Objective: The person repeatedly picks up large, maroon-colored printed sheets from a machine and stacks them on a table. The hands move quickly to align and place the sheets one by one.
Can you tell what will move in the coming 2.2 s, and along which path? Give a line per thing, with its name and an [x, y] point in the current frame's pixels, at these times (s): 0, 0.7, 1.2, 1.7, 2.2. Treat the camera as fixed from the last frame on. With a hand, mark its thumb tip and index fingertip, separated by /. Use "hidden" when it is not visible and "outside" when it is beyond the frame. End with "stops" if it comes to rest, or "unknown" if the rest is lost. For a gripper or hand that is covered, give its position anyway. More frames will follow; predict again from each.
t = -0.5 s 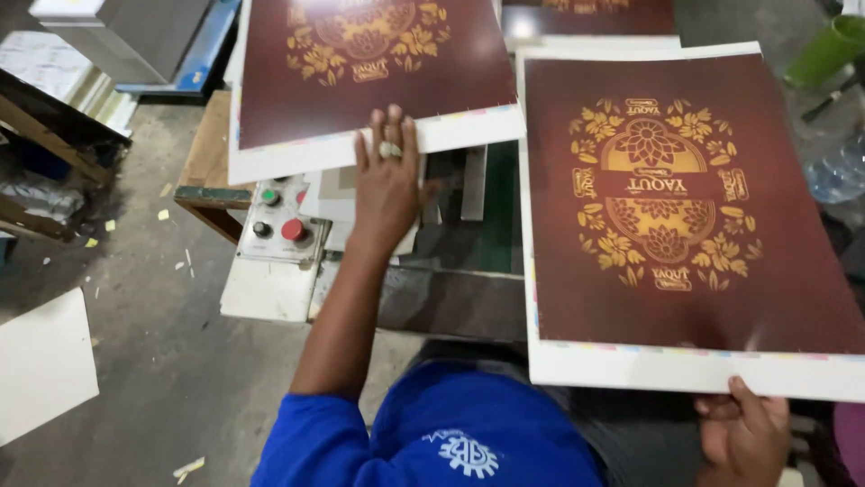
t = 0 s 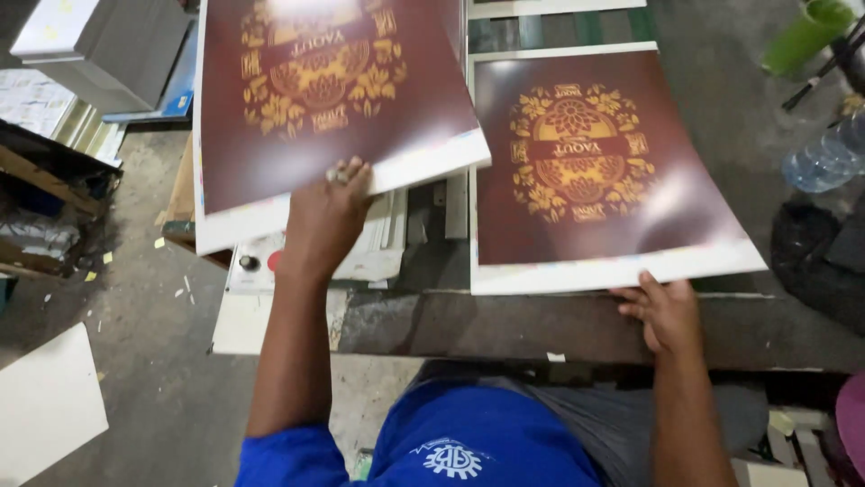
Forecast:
maroon printed sheet with gold design: [585, 156] outside stops
maroon printed sheet with gold design: [324, 74] outside [529, 30] [594, 150] [569, 67]
maroon printed sheet with gold design: hidden hidden [313, 18] outside outside
left hand: [377, 191]/[368, 165] [360, 138]/[367, 103] [475, 185]/[468, 148] [334, 112]/[341, 88] [348, 130]/[353, 101]
right hand: [642, 272]/[643, 263] [574, 153]/[568, 145] [639, 182]/[647, 173] [700, 264]/[704, 257] [650, 163]/[645, 166]

